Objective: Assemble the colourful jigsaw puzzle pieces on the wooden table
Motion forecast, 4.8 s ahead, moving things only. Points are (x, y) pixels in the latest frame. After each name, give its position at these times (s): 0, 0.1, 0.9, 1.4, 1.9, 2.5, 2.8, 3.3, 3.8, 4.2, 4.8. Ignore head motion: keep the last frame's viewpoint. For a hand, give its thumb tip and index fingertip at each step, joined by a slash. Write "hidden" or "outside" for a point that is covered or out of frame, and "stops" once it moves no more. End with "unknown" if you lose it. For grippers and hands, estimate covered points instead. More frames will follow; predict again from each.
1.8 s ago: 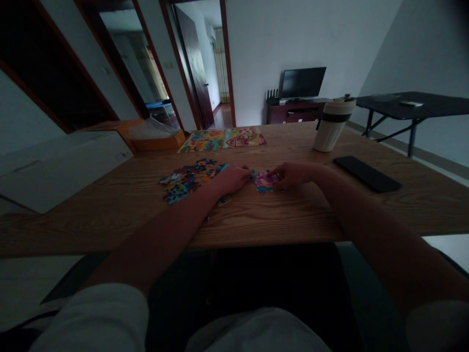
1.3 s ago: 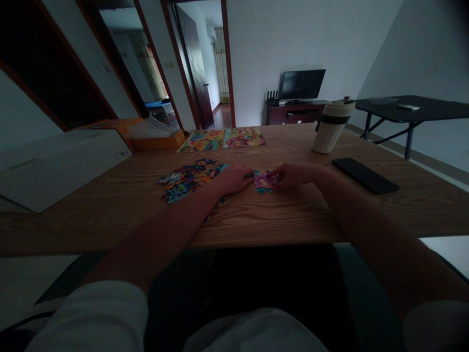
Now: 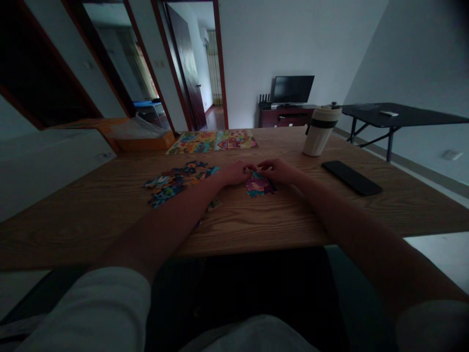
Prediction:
teal patterned puzzle piece: (255, 173) (254, 174) (248, 174) (251, 174) (248, 174) (241, 178) (241, 181) (239, 181) (243, 180) (242, 180) (233, 190)
left hand: (250, 173)/(256, 171) (248, 174)/(255, 171) (241, 173)/(251, 175) (246, 174)/(252, 175) (246, 176)/(248, 173) (244, 175)/(241, 174) (238, 186)/(244, 181) (239, 189)/(239, 182) (244, 184)/(247, 179) (241, 187)/(249, 181) (238, 187)/(229, 186)
right hand: (259, 172)/(256, 168) (260, 175)/(256, 169) (258, 176)/(254, 176) (260, 174)/(256, 175) (260, 177)/(253, 177) (258, 179)/(255, 179) stops

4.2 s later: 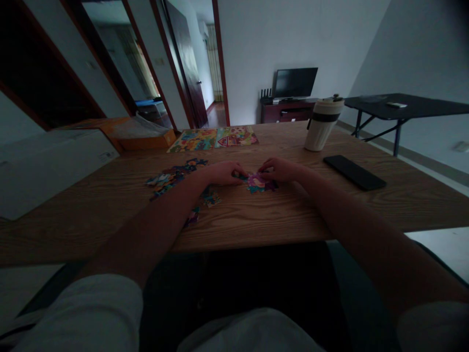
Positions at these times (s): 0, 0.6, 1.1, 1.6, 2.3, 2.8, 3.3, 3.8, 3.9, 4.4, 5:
teal patterned puzzle piece: (243, 177) (233, 187) (254, 198) (255, 196) (245, 178) (249, 178) (249, 176) (245, 171) (235, 157) (171, 148) hidden
left hand: (241, 183)/(249, 178) (238, 184)/(229, 183) (255, 193)/(249, 192) (253, 206)/(256, 194) (240, 179)/(247, 176) (243, 179)/(247, 179) (247, 180)/(248, 178) (241, 166)/(241, 168) (229, 153)/(230, 156) (173, 147)/(175, 150) (168, 150)/(168, 149)
right hand: (260, 176)/(258, 176) (260, 176)/(257, 175) (260, 177)/(257, 177) (260, 179)/(258, 176) (261, 183)/(258, 180) (262, 186)/(258, 183) (262, 183)/(258, 181) (263, 174)/(259, 174) (262, 175)/(259, 174) (261, 182)/(261, 177) (265, 176)/(265, 176)

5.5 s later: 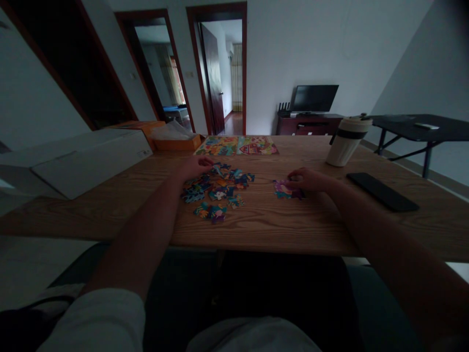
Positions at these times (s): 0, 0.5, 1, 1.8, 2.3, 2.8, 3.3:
orange puzzle piece: hidden hidden (210, 170) (200, 161) hidden hidden hidden
left hand: (211, 168)/(212, 165) (202, 165)/(201, 165) (209, 164)/(211, 164) (201, 165)/(201, 164) (210, 193)/(212, 186) (213, 194)/(213, 187) (225, 193)/(223, 185)

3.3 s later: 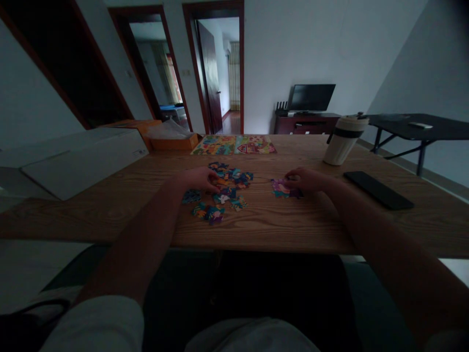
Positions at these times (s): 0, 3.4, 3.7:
left hand: (223, 193)/(221, 185) (192, 174)/(190, 169) (177, 192)/(181, 175)

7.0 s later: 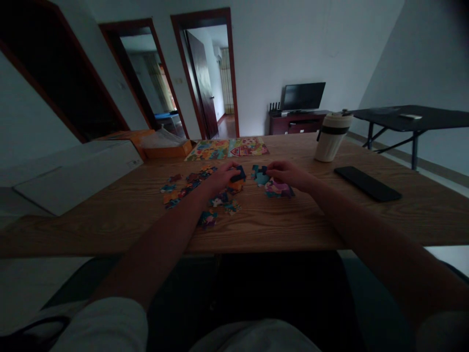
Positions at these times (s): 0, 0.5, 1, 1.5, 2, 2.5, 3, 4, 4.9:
light turquoise puzzle piece: (262, 180) (259, 180) (247, 195) stops
dark teal puzzle piece: (259, 170) (257, 171) (270, 162) (260, 180) (260, 183) stops
dark blue puzzle piece: (239, 174) (238, 177) (230, 178) hidden hidden hidden hidden hidden hidden
left hand: (240, 172)/(240, 170) (239, 174)/(239, 175) (229, 179)/(230, 178) (257, 186)/(259, 170) (257, 181)/(256, 182) (265, 192)/(269, 186) (263, 188)/(265, 181) (263, 186)/(262, 182) (225, 178)/(227, 168)
right hand: (265, 174)/(266, 176) (261, 175)/(263, 176) (274, 162)/(274, 165) (261, 175)/(255, 175) (271, 173)/(268, 172) (271, 178)/(270, 177) (273, 181)/(272, 180) (272, 183)/(268, 183) (275, 184)/(275, 181)

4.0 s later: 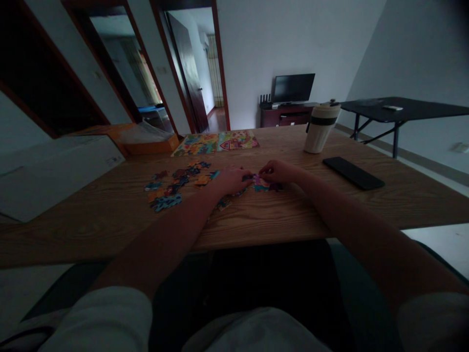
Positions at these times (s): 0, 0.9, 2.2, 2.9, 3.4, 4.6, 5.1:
green and purple joined puzzle pieces: (194, 216) (194, 216) (192, 214) (165, 220) (169, 219) stops
left hand: (253, 180)/(253, 176) (213, 173)/(215, 163) (193, 221)/(194, 214) (170, 225)/(169, 216) unknown

